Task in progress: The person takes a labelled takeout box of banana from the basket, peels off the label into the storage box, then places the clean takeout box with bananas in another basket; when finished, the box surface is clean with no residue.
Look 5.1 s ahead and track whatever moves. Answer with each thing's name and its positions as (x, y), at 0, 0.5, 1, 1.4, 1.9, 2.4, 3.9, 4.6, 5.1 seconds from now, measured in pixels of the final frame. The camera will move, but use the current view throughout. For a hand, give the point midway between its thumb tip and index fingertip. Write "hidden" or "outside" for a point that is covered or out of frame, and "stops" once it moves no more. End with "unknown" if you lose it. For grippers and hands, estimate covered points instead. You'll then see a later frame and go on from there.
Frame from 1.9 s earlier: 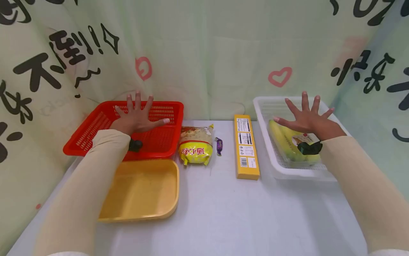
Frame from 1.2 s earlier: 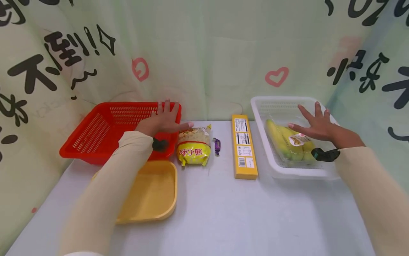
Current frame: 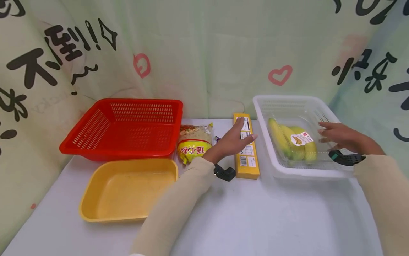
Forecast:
clear plastic box of bananas: (295, 141) (295, 141) (295, 141) (295, 140) (295, 132) (301, 127) (275, 127) (254, 141) (245, 155)
white banana label sticker: (302, 139) (302, 139) (302, 139) (301, 137) (305, 132) (314, 128) (293, 130) (273, 147) (263, 164)
left hand: (254, 126) (272, 134) (275, 135) (274, 135) (275, 135) (275, 135) (233, 98) (225, 105) (214, 122)
right hand: (320, 126) (321, 126) (321, 127) (321, 127) (322, 119) (329, 110) (298, 99) (272, 110) (258, 122)

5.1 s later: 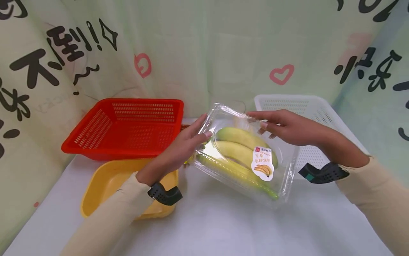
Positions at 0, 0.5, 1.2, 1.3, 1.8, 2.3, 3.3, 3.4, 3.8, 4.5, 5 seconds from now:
clear plastic box of bananas: (245, 154) (233, 171) (230, 195) (230, 197) (231, 202) (232, 204) stops
white banana label sticker: (263, 164) (255, 182) (251, 204) (251, 205) (248, 206) (251, 208) (251, 208) (251, 208) (251, 208) (252, 212) (254, 210)
left hand: (214, 122) (202, 148) (199, 175) (199, 177) (198, 182) (199, 183) unknown
right hand: (259, 122) (244, 138) (236, 162) (236, 163) (233, 166) (239, 159) (246, 188) (247, 189) (247, 193) (247, 200) (249, 195)

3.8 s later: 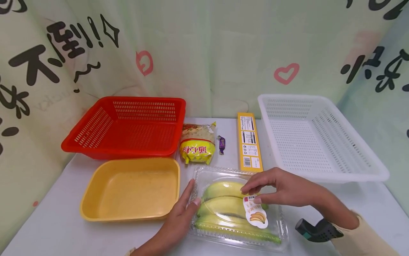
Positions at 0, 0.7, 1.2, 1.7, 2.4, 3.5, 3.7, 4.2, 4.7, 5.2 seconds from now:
white banana label sticker: (256, 212) (256, 215) (258, 213) (262, 201) (254, 187) (224, 176) (218, 176) (203, 182) (185, 180) (170, 180)
right hand: (251, 195) (251, 203) (253, 198) (259, 188) (254, 176) (226, 166) (220, 167) (205, 173) (188, 172) (175, 171)

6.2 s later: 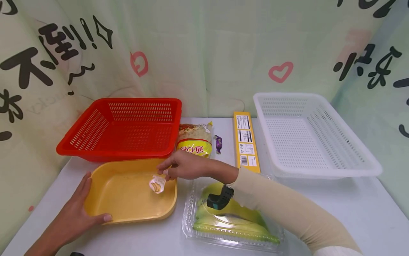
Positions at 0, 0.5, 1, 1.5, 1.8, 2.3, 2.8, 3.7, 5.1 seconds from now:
white banana label sticker: (158, 184) (165, 189) stops
left hand: (110, 191) (110, 191) (110, 191) (109, 191) (117, 189) (138, 189) (151, 189) (180, 200) (204, 205)
right hand: (168, 171) (168, 168) (177, 164) (196, 157) (210, 157) (230, 160) (250, 163) (267, 173) (268, 174)

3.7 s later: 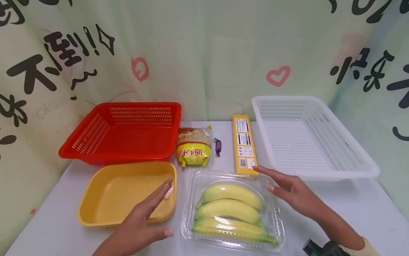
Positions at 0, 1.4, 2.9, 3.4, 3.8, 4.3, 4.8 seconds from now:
clear plastic box of bananas: (231, 210) (231, 207) (215, 187) (206, 171) (198, 157) (185, 144) (176, 133)
left hand: (180, 201) (203, 206) (182, 185) (175, 166) (168, 155) (158, 142) (150, 132)
right hand: (265, 175) (266, 176) (254, 155) (246, 139) (239, 127) (227, 116) (218, 105)

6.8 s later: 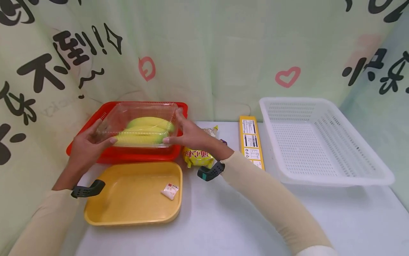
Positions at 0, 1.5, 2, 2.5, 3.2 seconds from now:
clear plastic box of bananas: (140, 127) (140, 133) (141, 134) (141, 138) (142, 138)
left hand: (115, 127) (123, 134) (125, 138) (127, 143) (131, 131)
right hand: (176, 124) (172, 131) (172, 132) (171, 133) (174, 129)

